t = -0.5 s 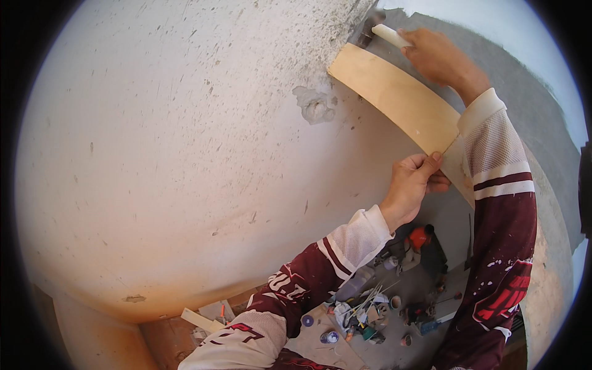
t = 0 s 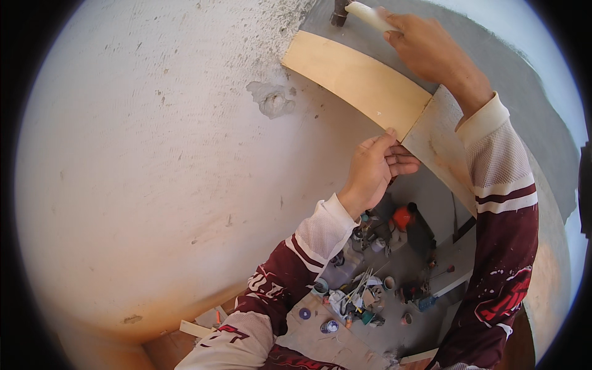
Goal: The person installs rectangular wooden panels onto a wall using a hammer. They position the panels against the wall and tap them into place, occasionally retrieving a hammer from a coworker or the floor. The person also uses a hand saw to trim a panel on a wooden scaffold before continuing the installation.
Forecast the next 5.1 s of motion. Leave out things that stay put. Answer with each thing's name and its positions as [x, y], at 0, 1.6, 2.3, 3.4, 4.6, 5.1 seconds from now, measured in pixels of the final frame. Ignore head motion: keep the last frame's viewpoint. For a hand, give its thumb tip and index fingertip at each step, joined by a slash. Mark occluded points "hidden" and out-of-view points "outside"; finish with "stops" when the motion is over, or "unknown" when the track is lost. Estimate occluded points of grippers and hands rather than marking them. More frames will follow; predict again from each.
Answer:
hammer with white handle: [364, 14] [408, 272] [377, 295] [332, 312] [265, 366] [262, 365]
right hand: [390, 31]/[382, 12] [389, 292]/[392, 281] [367, 316]/[366, 312] [329, 329]/[331, 328] [259, 369]/outside [256, 368]/outside

